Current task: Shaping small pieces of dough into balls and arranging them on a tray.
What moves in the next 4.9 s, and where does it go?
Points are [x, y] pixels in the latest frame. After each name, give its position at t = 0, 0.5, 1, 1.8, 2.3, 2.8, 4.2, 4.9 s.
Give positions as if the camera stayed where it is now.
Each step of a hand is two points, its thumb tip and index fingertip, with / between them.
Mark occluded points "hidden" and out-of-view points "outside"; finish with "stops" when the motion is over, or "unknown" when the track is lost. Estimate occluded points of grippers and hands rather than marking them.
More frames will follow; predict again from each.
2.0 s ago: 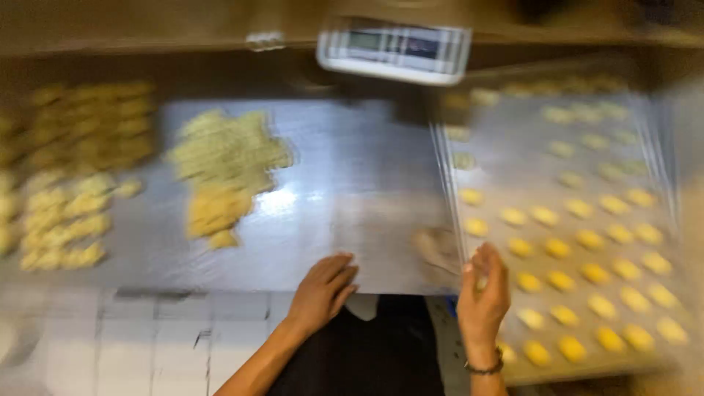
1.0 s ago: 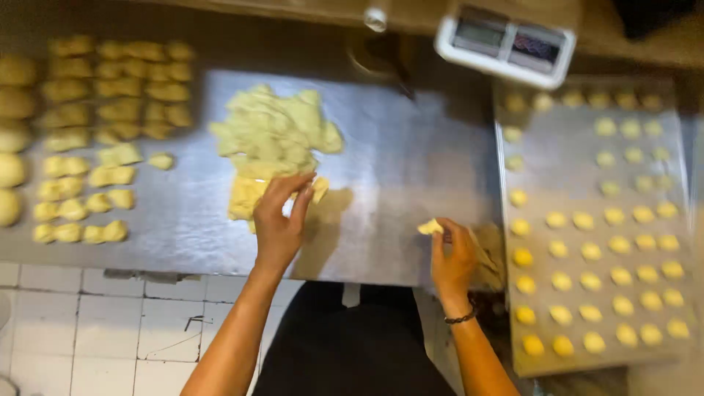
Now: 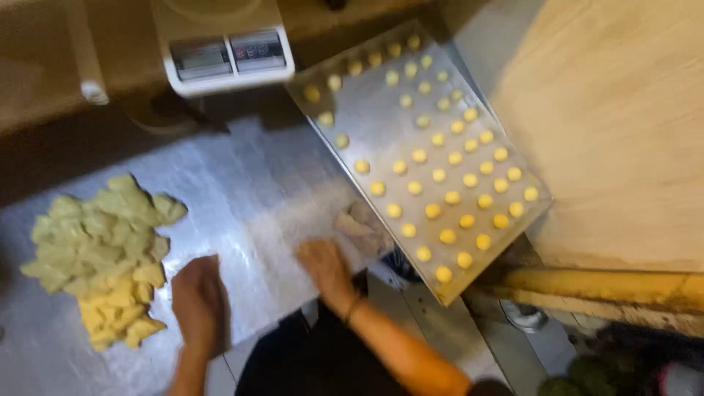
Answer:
small pale yellow dough piece: [295, 258] [296, 266] [296, 274] hidden hidden [314, 256] [293, 273] [293, 260]
left hand: [224, 279]/[229, 266] [248, 277]/[249, 263] [249, 277]/[249, 266] [234, 275]/[232, 262] [258, 290]/[255, 272] [240, 273]/[243, 261] [266, 276]/[269, 264] [263, 274]/[263, 262]
right hand: [294, 270]/[289, 262] [280, 284]/[278, 276] [288, 289]/[286, 281] [310, 253]/[310, 244] [292, 290]/[289, 279] [305, 260]/[306, 254] [290, 273]/[289, 264] [289, 264]/[289, 260]

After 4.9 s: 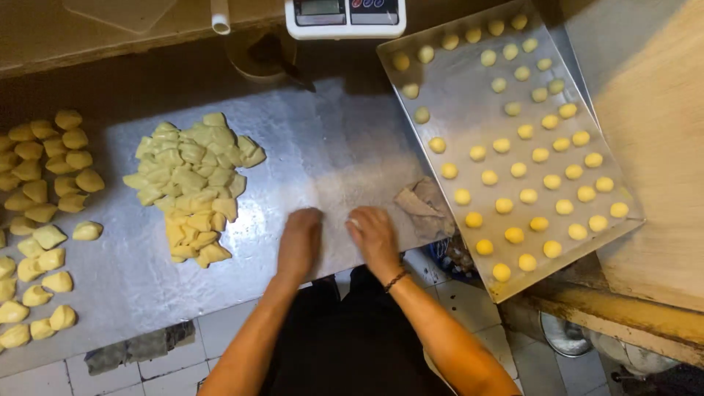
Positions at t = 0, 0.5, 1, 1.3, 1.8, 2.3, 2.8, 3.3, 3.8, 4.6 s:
small pale yellow dough piece: hidden hidden hidden [311, 228] [327, 222] [398, 175] [466, 130] stops
small pale yellow dough piece: [352, 223] [354, 225] [356, 227] [349, 232] [376, 215] [493, 123] stops
small yellow dough piece: [213, 254] [213, 254] [213, 254] [213, 254] [213, 254] [213, 254] [213, 254] [213, 254] [212, 251] [386, 216]
left hand: [321, 230]/[323, 219] [313, 231]/[314, 221] [311, 226]/[317, 216] [323, 243]/[308, 205] [334, 230]/[318, 200] [455, 148]/[467, 106] [447, 145]/[452, 90] [310, 260]/[308, 245] [184, 238]/[162, 215] [366, 223]/[364, 197]
right hand: [347, 227]/[349, 223] [350, 229]/[352, 219] [346, 231]/[345, 229] [341, 245]/[349, 216] [373, 223]/[385, 201] [484, 131]/[507, 92] [487, 135]/[499, 87] [441, 140]/[446, 113] [217, 263]/[212, 239] [385, 220]/[387, 210]

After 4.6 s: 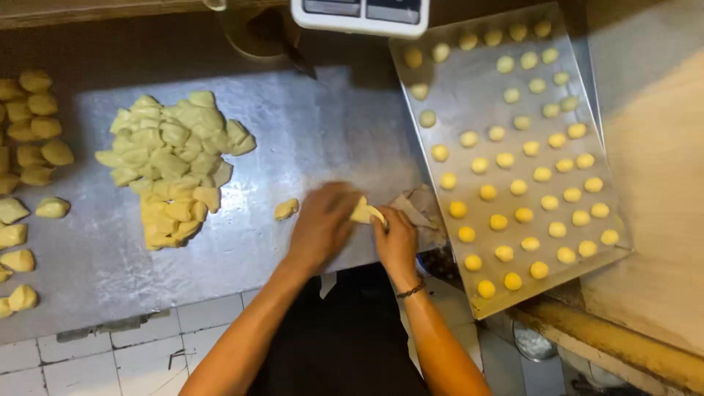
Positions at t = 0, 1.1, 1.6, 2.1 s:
small yellow dough piece: [375, 215] [344, 231] [346, 217] hidden
small yellow dough piece: [360, 211] hidden [259, 213] hidden
left hand: [353, 222]/[354, 194] [282, 253]/[292, 235] [262, 230]/[267, 221] [282, 242]/[286, 230]
right hand: [373, 219]/[377, 208] [332, 239]/[333, 232] [343, 228]/[345, 221] [320, 250]/[316, 240]

